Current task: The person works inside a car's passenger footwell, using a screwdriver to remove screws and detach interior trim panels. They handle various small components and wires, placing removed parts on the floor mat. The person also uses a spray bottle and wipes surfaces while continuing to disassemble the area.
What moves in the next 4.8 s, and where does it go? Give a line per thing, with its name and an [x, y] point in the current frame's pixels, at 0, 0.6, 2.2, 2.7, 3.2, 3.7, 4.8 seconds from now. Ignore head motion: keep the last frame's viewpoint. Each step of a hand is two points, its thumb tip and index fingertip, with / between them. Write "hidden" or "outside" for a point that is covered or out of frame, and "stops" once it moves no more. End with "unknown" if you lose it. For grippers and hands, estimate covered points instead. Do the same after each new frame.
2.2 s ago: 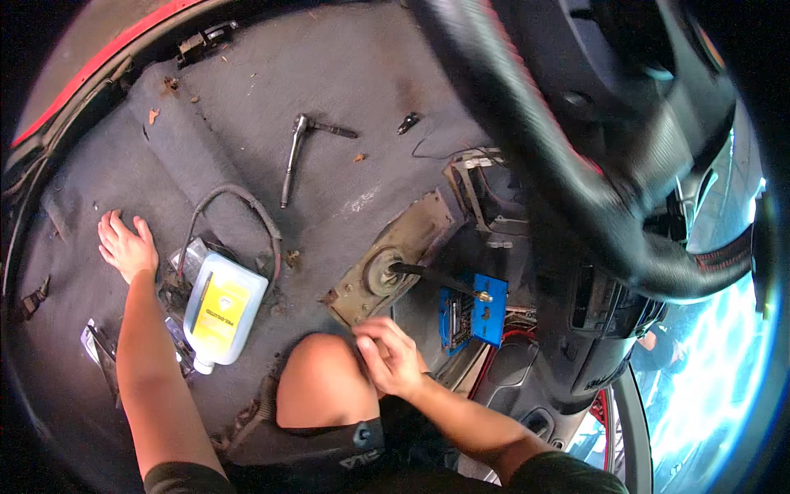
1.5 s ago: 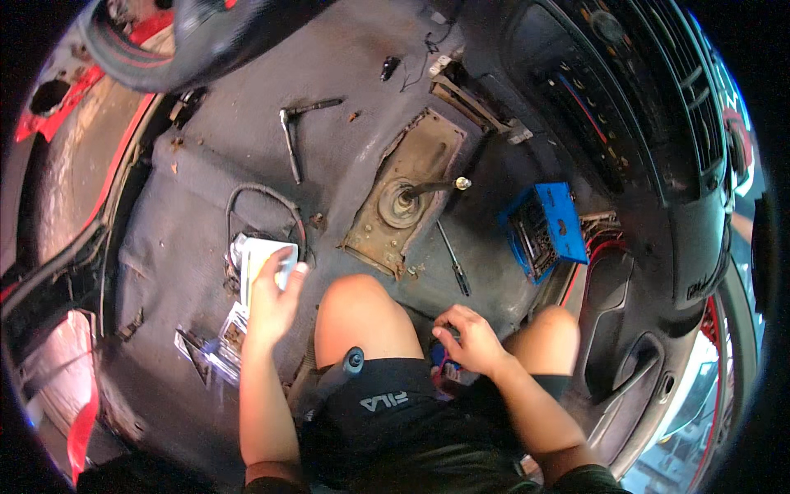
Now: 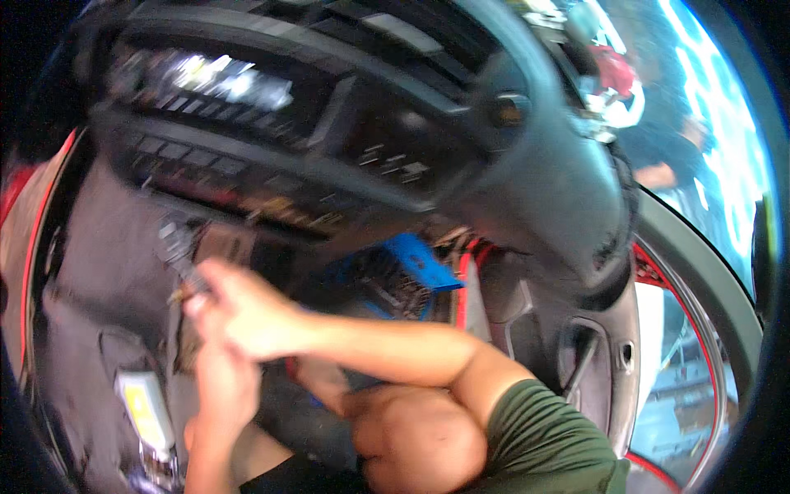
ratchet wrench with socket extension: [180, 262] [330, 177] [336, 173] [332, 167] [328, 162] [329, 131] [302, 136]
left hand: [231, 319]/[231, 310] [284, 363]/[284, 360] [255, 355]/[258, 347] [255, 358]/[257, 347] [251, 356]/[253, 346] [247, 355]/[248, 346] [252, 346]/[240, 345]
right hand: [194, 303]/[201, 296] [304, 206]/[305, 202] [304, 161]/[296, 160] [284, 159]/[280, 164] [299, 156]/[299, 166] [304, 137]/[305, 122] [290, 150]/[285, 139]

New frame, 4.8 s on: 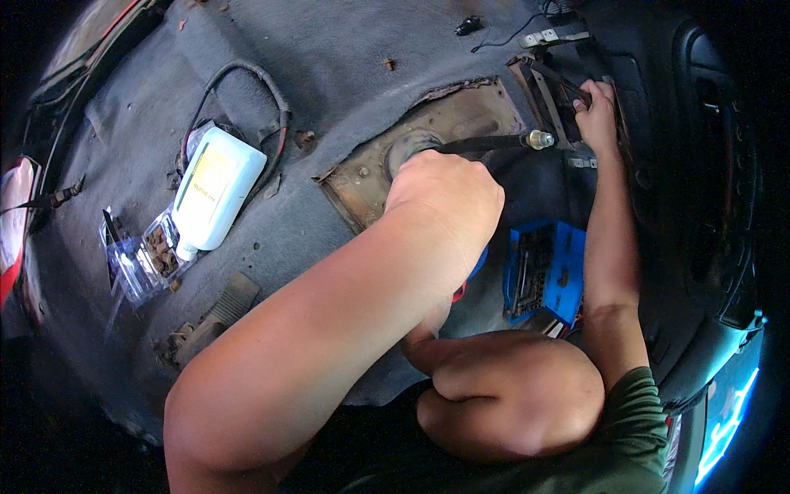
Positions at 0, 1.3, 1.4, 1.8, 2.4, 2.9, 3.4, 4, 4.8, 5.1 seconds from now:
ratchet wrench with socket extension: [575, 93] [575, 105] [563, 95] [577, 107] [574, 76] [602, 178] [586, 87] [563, 109] [560, 104] [567, 102]
left hand: [473, 234]/[451, 219] [474, 233]/[456, 217] [472, 232]/[453, 216] [473, 228]/[452, 205] [481, 234]/[459, 201] [483, 229]/[460, 198] [478, 227]/[457, 206] [470, 224]/[457, 215] [469, 223]/[455, 212] [470, 211]/[444, 200]
right hand: [579, 99]/[582, 87] [587, 109]/[586, 101] [582, 97]/[582, 96] [579, 117]/[587, 91] [565, 91]/[575, 81] [576, 123]/[583, 103] [579, 98]/[586, 84] [589, 115]/[580, 99] [582, 106]/[583, 90] [585, 114]/[582, 100]

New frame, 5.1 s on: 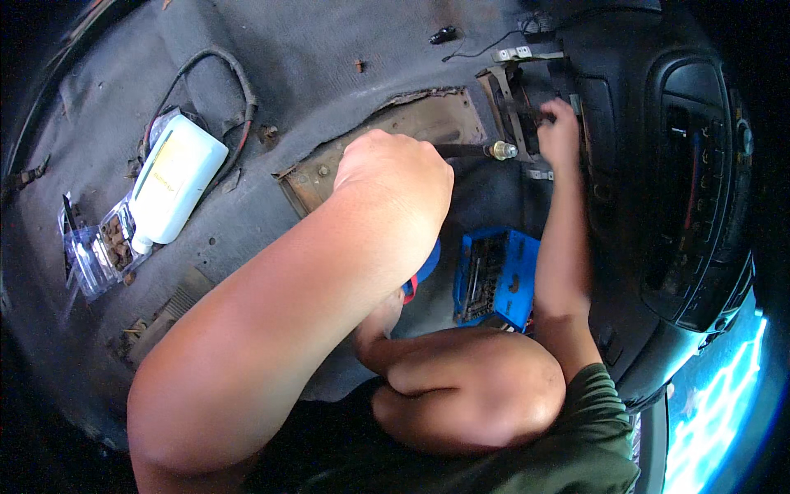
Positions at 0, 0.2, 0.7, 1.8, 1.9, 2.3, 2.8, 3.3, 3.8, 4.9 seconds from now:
ratchet wrench with socket extension: [531, 114] [527, 132] [521, 122] [530, 128] [532, 116] [521, 120] [525, 158] [456, 222] [438, 235] [438, 235]
left hand: [424, 217]/[398, 204] [422, 212]/[394, 201] [425, 209]/[397, 195] [437, 132]/[401, 119] [438, 132]/[399, 119] [430, 131]/[391, 117] [431, 131]/[392, 116] [439, 136]/[398, 118] [425, 123]/[386, 111] [424, 135]/[389, 122]
right hand: [544, 124]/[543, 110] [542, 132]/[539, 119] [541, 126]/[539, 114] [536, 122]/[532, 113] [536, 121]/[533, 112] [533, 120]/[530, 114] [529, 167]/[527, 157] [468, 223]/[474, 212] [510, 99]/[513, 109] [503, 112]/[505, 117]

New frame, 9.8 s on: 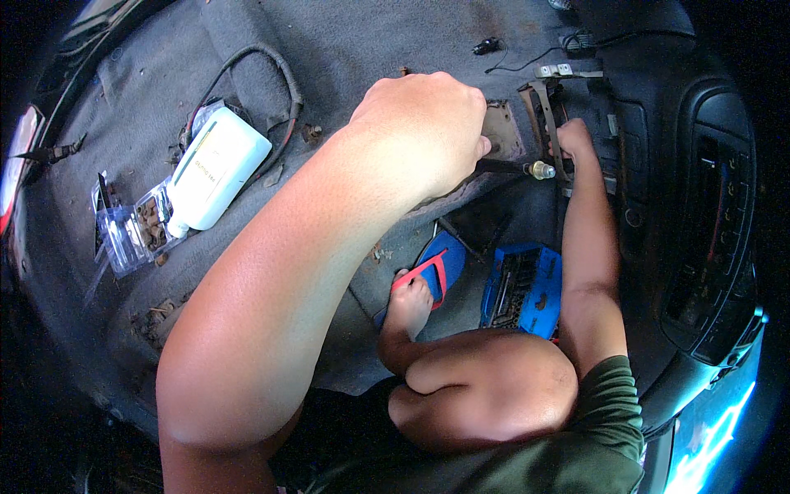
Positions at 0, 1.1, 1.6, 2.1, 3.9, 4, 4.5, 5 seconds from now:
rusty dark metal bracket: [535, 123] [535, 123] [538, 116] [546, 122] [407, 28] [399, 42] [422, 41] [422, 41]
left hand: [484, 146]/[443, 129] [483, 146]/[443, 130] [478, 143]/[442, 124] [480, 147]/[443, 130] outside/[358, 7] outside outside outside
right hand: [551, 128]/[556, 132] [578, 122]/[577, 118] [515, 124]/[537, 119] [537, 132]/[543, 129] [409, 62]/[407, 52] [415, 68]/[407, 58] [562, 117]/[563, 118] [556, 130]/[551, 123]

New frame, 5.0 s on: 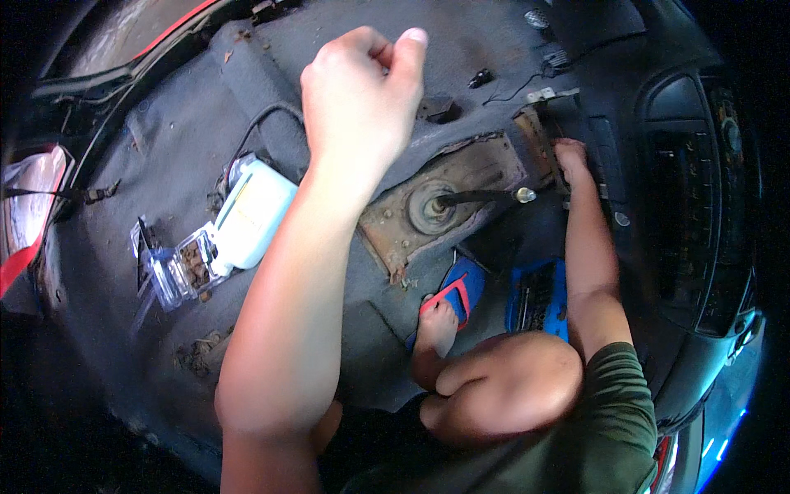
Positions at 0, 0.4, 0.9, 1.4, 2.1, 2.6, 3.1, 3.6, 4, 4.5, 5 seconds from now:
rusty dark metal bracket: [432, 109] [432, 109] [432, 109] [432, 109] [432, 109] [432, 109] [432, 109] [410, 99] [383, 85] stops
left hand: [420, 39]/[394, 71] [427, 41]/[399, 70] [389, 22]/[372, 61] [207, 305]/[189, 300] [231, 311]/[210, 302] [221, 292]/[212, 297] [214, 296]/[207, 302] stops
right hand: [559, 148]/[554, 142] [562, 152]/[562, 152] [553, 147]/[562, 149] [556, 140]/[559, 142] [548, 155]/[557, 151] [566, 149]/[572, 157] [565, 131]/[571, 152] [444, 97]/[455, 87] [411, 113]/[428, 105] [491, 84]/[491, 80] [551, 99]/[552, 98]

